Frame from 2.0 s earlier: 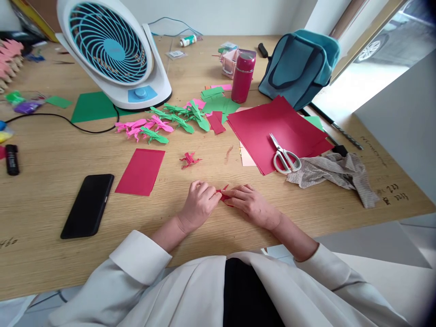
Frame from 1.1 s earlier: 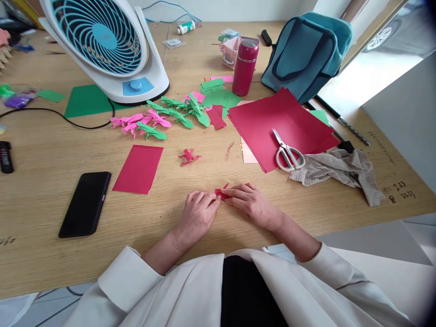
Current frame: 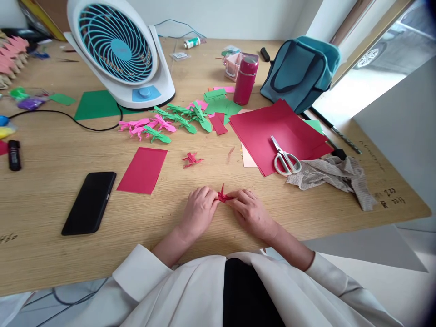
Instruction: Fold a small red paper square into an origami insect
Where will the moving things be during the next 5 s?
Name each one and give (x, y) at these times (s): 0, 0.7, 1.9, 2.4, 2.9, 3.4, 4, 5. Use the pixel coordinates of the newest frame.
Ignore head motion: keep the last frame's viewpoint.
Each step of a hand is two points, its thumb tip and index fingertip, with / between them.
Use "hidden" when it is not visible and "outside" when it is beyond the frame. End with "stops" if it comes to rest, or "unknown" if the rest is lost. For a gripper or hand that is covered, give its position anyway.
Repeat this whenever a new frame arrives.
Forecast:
small folded red paper: (223, 196) (230, 196) (214, 164) (219, 167) (221, 165) (221, 169) stops
left hand: (218, 200)/(217, 202) (222, 201)/(227, 201) (216, 166)/(219, 162) (220, 170)/(224, 164) (224, 168)/(220, 169) (228, 169)/(219, 174) (223, 170)/(219, 173) (220, 165)/(219, 173)
right hand: (233, 207)/(224, 205) (231, 195)/(230, 201) (224, 167)/(223, 165) (224, 173)/(224, 169) (226, 166)/(227, 168) (223, 166)/(225, 172) (222, 170)/(224, 174) (219, 173)/(225, 175)

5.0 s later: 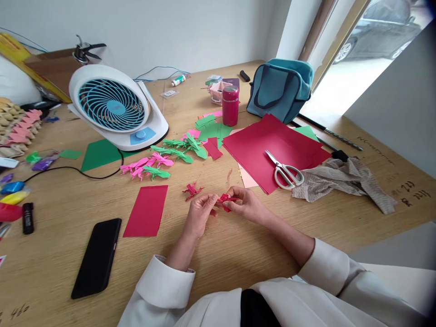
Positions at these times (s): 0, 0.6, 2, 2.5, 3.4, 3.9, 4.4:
left hand: (220, 196)/(221, 201) (223, 199)/(216, 207) (222, 199)/(219, 205) (223, 200)/(218, 205) (226, 202)/(224, 202) (221, 204)/(225, 202) (223, 205)/(225, 205)

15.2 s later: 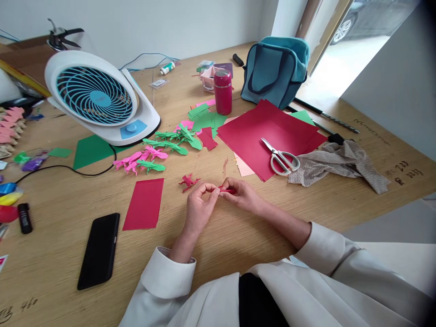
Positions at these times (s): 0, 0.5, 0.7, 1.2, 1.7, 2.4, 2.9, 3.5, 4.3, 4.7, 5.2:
small folded red paper: (225, 191) (223, 189) (217, 187) (216, 185) (217, 185) (223, 203) (222, 203) (215, 191) (220, 193) (221, 193) (219, 197)
left hand: (218, 189)/(218, 193) (218, 188)/(217, 192) (207, 183)/(215, 187) (220, 187)/(217, 186) (219, 187)/(216, 187) (219, 202)/(222, 190) (224, 209)/(221, 210) (219, 188)/(214, 188) (224, 191)/(216, 191) (225, 192)/(222, 190) (224, 191)/(222, 192)
right hand: (218, 194)/(223, 195) (217, 193)/(220, 194) (222, 185)/(225, 187) (221, 187)/(225, 187) (220, 189)/(222, 191) (226, 206)/(227, 208) (226, 210)/(225, 213) (225, 187)/(222, 176) (225, 189)/(223, 188) stops

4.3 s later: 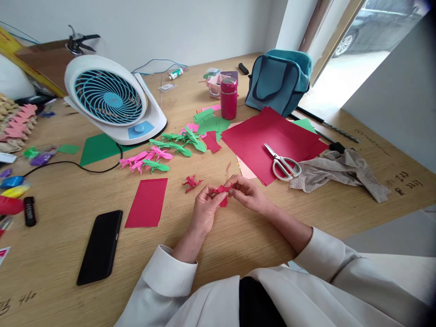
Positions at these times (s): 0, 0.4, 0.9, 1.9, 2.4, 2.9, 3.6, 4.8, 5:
left hand: (227, 193)/(219, 193) (228, 193)/(224, 192) (227, 192)/(225, 194) (227, 192)/(225, 194) (224, 191)/(222, 194) (224, 193)/(225, 194) stops
right hand: (229, 191)/(226, 189) (228, 192)/(226, 190) (227, 190)/(226, 190) (227, 190)/(226, 192) (226, 188)/(227, 190) (226, 190)/(231, 194) stops

